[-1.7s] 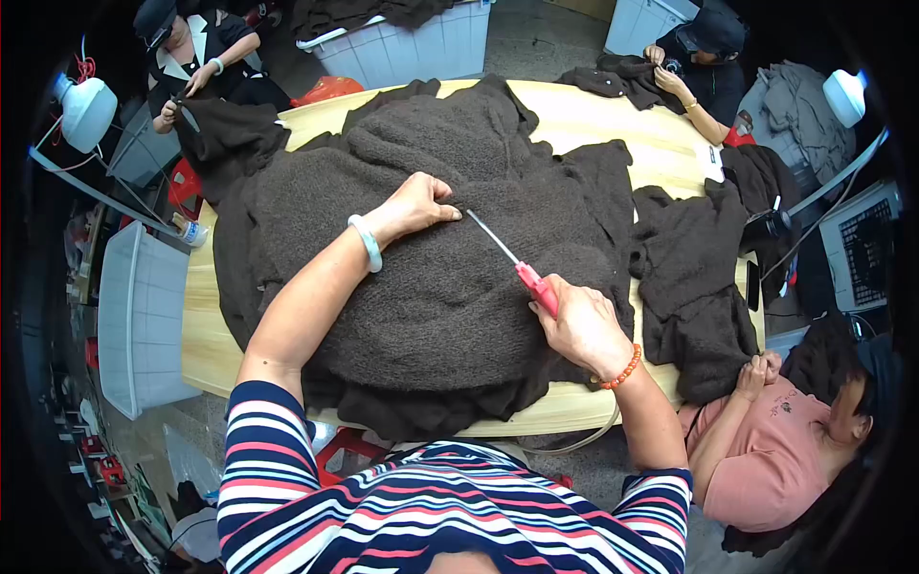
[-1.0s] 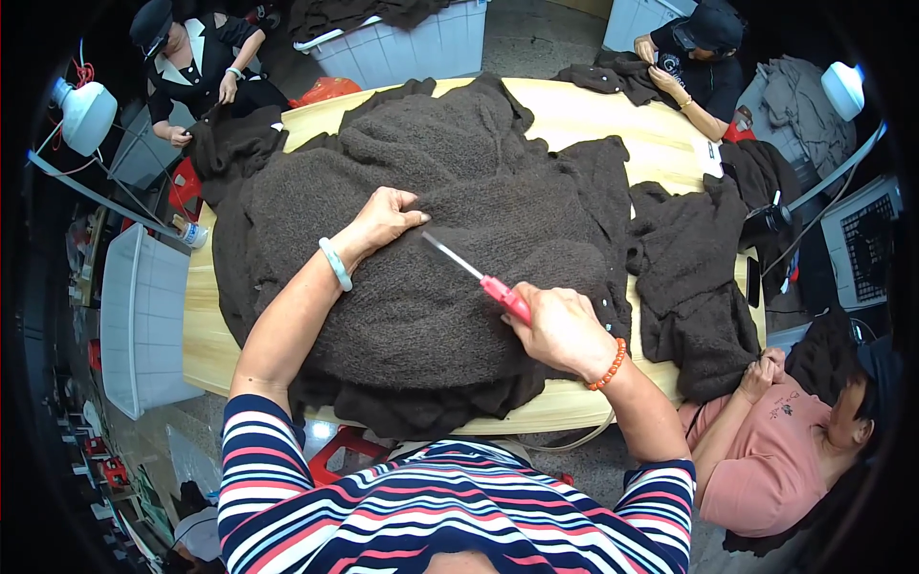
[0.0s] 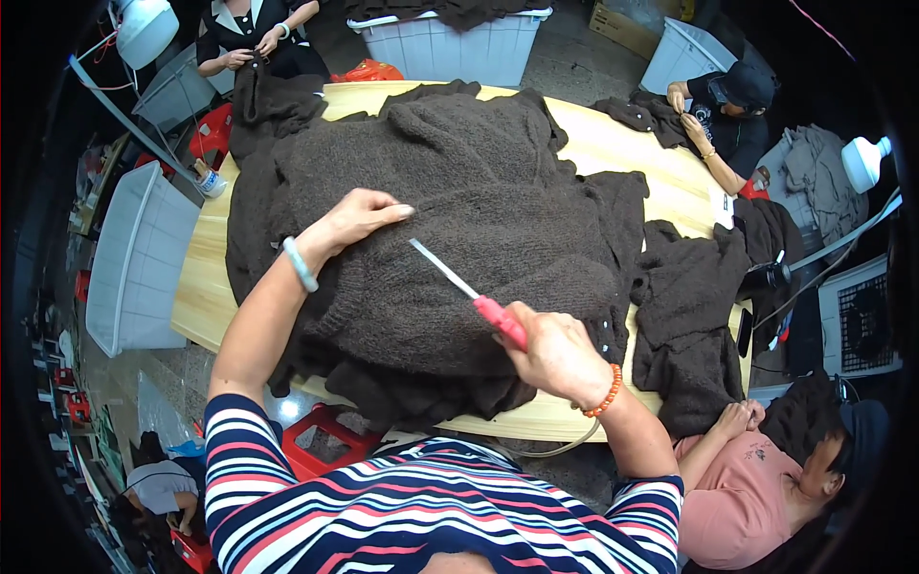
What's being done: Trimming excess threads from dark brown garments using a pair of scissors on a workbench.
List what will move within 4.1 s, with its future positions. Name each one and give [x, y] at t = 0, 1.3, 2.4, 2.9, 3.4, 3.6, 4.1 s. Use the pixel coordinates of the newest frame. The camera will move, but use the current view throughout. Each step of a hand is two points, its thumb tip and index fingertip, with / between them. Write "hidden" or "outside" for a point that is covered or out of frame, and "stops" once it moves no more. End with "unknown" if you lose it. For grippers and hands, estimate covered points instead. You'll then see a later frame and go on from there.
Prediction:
red-handled tool with long metal tip: [490, 310] [442, 344] [591, 307] [483, 232] [512, 255] [515, 256] [656, 362]
dark brown knit cardigan: [452, 265] [477, 282] [184, 340] [122, 262] [190, 228] hidden hidden
left hand: [409, 211]/[405, 218] [364, 256]/[358, 246] [51, 361]/[37, 320] [84, 208]/[90, 202] [222, 132]/[215, 133] [229, 126]/[240, 114] [585, 371]/[595, 347]
right hand: [502, 338]/[513, 328] [476, 368]/[480, 353] [571, 321]/[582, 335] [474, 263]/[482, 263] [491, 270]/[502, 258] [485, 273]/[505, 255] [643, 366]/[642, 360]

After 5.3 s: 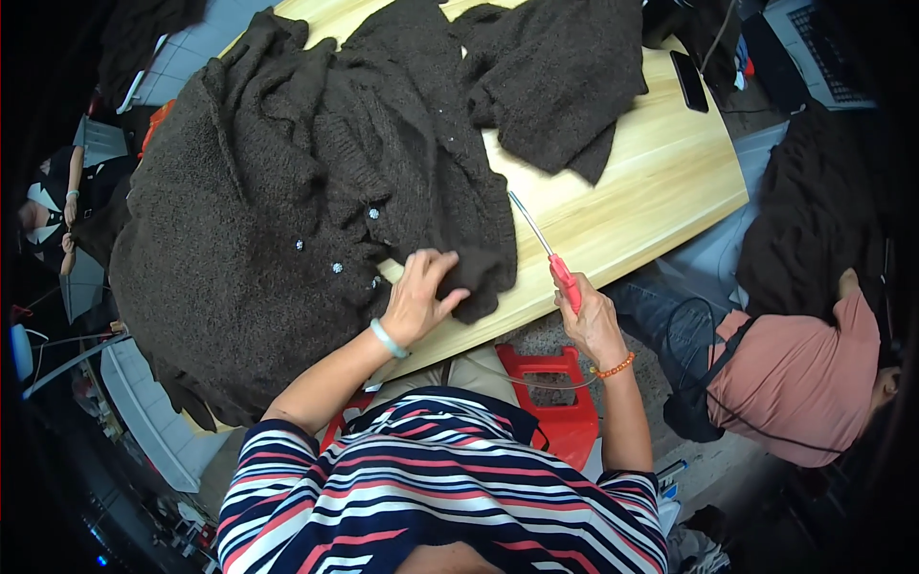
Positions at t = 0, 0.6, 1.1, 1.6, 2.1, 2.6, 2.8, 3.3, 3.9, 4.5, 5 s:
red-handled tool with long metal tip: [560, 270] [552, 307] [543, 329] [523, 273] [537, 340] [518, 360] [505, 346] [551, 359] [518, 332] [545, 217] [498, 170]
dark brown knit cardigan: [424, 158] [400, 147] [413, 134] [416, 135] [420, 138] [423, 139] [427, 140] [419, 149] [424, 140] [416, 140] [418, 148]
left hand: [457, 292]/[453, 257] [479, 253]/[477, 192] [497, 250]/[491, 211] [497, 264]/[498, 220] [492, 269]/[494, 234] [477, 254]/[484, 244] [471, 244]/[482, 235] [483, 303]/[497, 278] [480, 288]/[494, 256] [468, 141]/[469, 106] [438, 108]/[450, 92]
right hand: [562, 295]/[566, 281] [548, 333]/[553, 323] [542, 352]/[550, 343] [525, 301]/[539, 300] [534, 362]/[545, 356] [522, 386]/[535, 382] [517, 369]/[529, 365] [547, 383]/[558, 375] [522, 355]/[534, 351] [532, 240]/[537, 255] [494, 199]/[512, 194]

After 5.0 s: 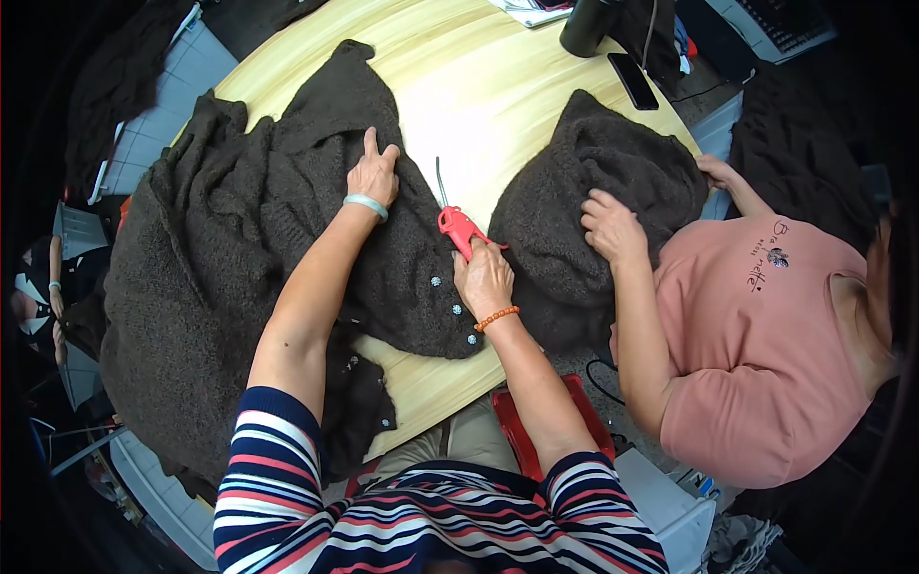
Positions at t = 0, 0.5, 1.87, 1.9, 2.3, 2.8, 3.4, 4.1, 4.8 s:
red-handled tool with long metal tip: [457, 225] [520, 208] [501, 388] [500, 392] [461, 350] [460, 339] [479, 347] [461, 320] [442, 272]
dark brown knit cardigan: [376, 215] [397, 215] [370, 217] [369, 218] [373, 217] [369, 221] [362, 209] [366, 206] [363, 201]
left hand: [386, 172]/[396, 153] [340, 110]/[351, 92] [415, 300]/[415, 287] [414, 299]/[413, 287] [420, 308]/[415, 287] [421, 315]/[406, 313] [393, 248]/[384, 236] [404, 266]/[402, 261] [387, 223]/[386, 221]
right hand: [458, 256]/[476, 247] [509, 260]/[520, 247] [509, 403]/[517, 394] [508, 407]/[517, 399] [473, 375]/[488, 372] [469, 367]/[485, 361] [485, 370]/[496, 361] [474, 347]/[488, 336] [456, 301]/[472, 291]

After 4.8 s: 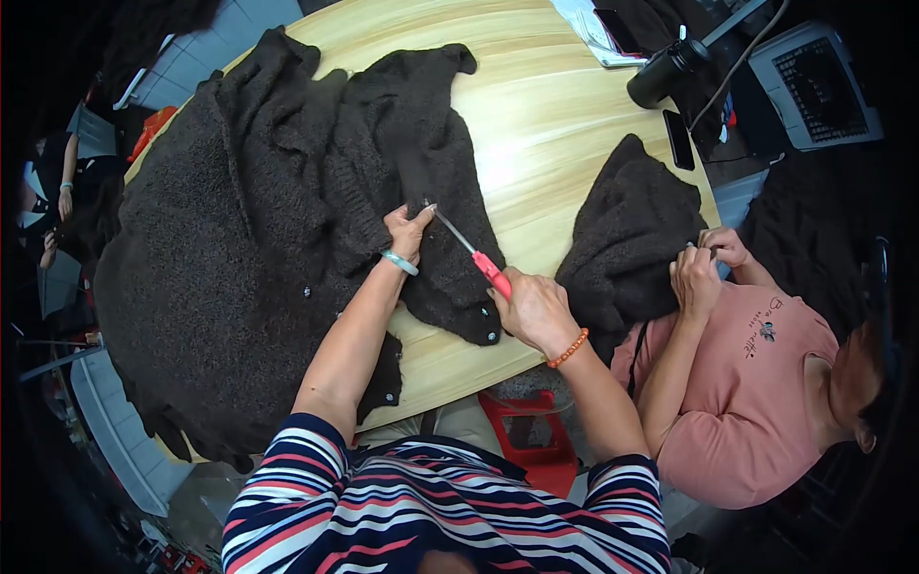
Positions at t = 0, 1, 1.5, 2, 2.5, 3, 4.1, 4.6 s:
red-handled tool with long metal tip: [487, 265] [499, 311] [493, 308] [487, 275] [482, 276] [495, 338] [576, 352] [534, 321]
dark brown knit cardigan: [416, 179] [420, 183] [416, 181] [414, 176] [411, 182] [408, 184] [493, 94] [470, 102]
left hand: [434, 207]/[432, 204] [430, 245]/[429, 232] [427, 244]/[424, 236] [419, 202]/[420, 196] [422, 211]/[423, 204] [431, 233]/[425, 222] outside [320, 266]/[314, 199]
right hand: [495, 294]/[509, 290] [505, 334]/[518, 331] [500, 333]/[511, 328] [492, 301]/[506, 298] [487, 301]/[503, 297] [507, 358]/[517, 352] [571, 364]/[570, 355] [529, 336]/[530, 328]

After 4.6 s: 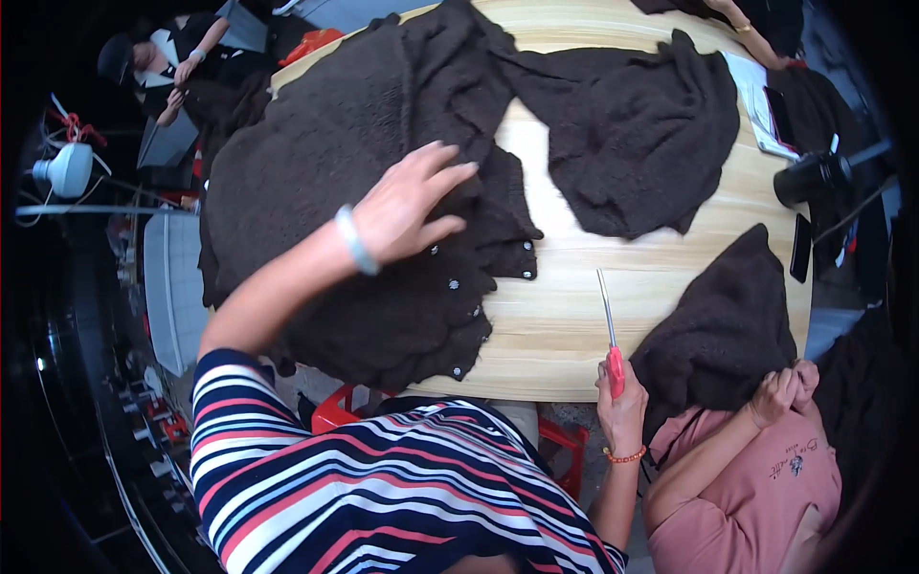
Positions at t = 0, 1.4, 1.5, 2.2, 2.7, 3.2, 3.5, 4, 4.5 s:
red-handled tool with long metal tip: [615, 363] [518, 373] [524, 361] [525, 371] [498, 369] [441, 364] [408, 365] [385, 379] [419, 304]
dark brown knit cardigan: [330, 187] [330, 187] [330, 187] [312, 259] [290, 280] [255, 297] [267, 286] [263, 281] [289, 246]
left hand: [457, 232]/[474, 172] [462, 319]/[457, 288] [459, 311]/[462, 287] [447, 277]/[447, 272] [271, 264]/[251, 256] [331, 273]/[329, 270] [317, 278]/[314, 267] [280, 274]/[290, 266] [176, 323]/[177, 323]
right hand: [605, 374]/[608, 368] [530, 391]/[539, 389] [534, 382]/[542, 377] [532, 394]/[541, 388] [506, 385]/[504, 377] [451, 390]/[457, 381] [423, 390]/[431, 381] [400, 398]/[407, 388] [427, 328]/[425, 316]

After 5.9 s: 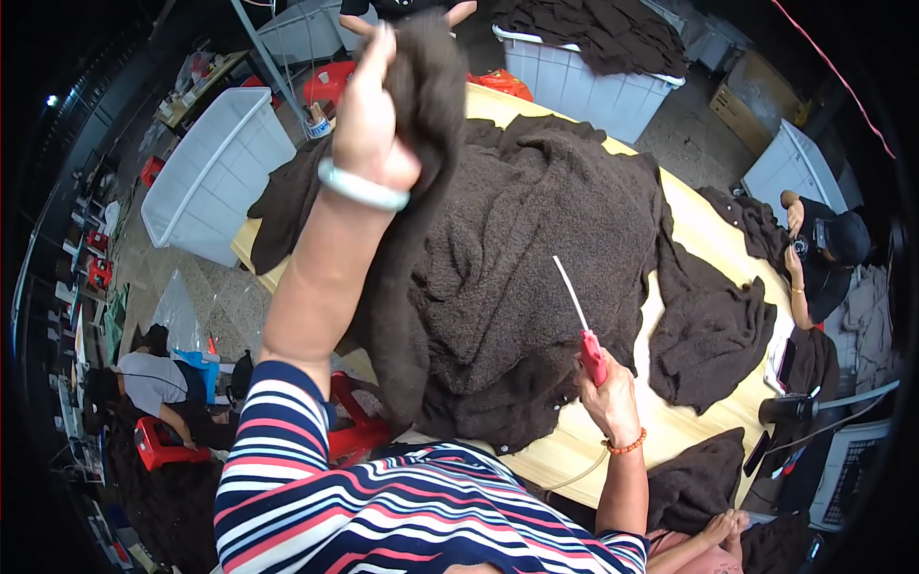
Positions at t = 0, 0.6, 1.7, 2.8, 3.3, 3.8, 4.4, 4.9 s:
red-handled tool with long metal tip: [592, 350] [634, 372] [568, 400] [532, 374] [557, 340] [540, 318] [563, 311] [548, 298]
dark brown knit cardigan: [431, 201] [532, 267] [511, 285] [496, 273] [501, 269] [489, 266] [500, 263] [499, 263]
left hand: [392, 46]/[443, 43] [579, 394]/[577, 337] [497, 304]/[498, 281] [467, 263]/[467, 260] [500, 233]/[495, 227] [484, 240]/[478, 245] [521, 209]/[502, 183] [503, 216]/[498, 212]
right hand: [582, 366]/[587, 365] [627, 390]/[628, 389] [583, 420]/[588, 409] [551, 399]/[556, 387] [563, 371]/[569, 359] [549, 349]/[559, 345] [566, 341]/[571, 335] [561, 322]/[569, 319]

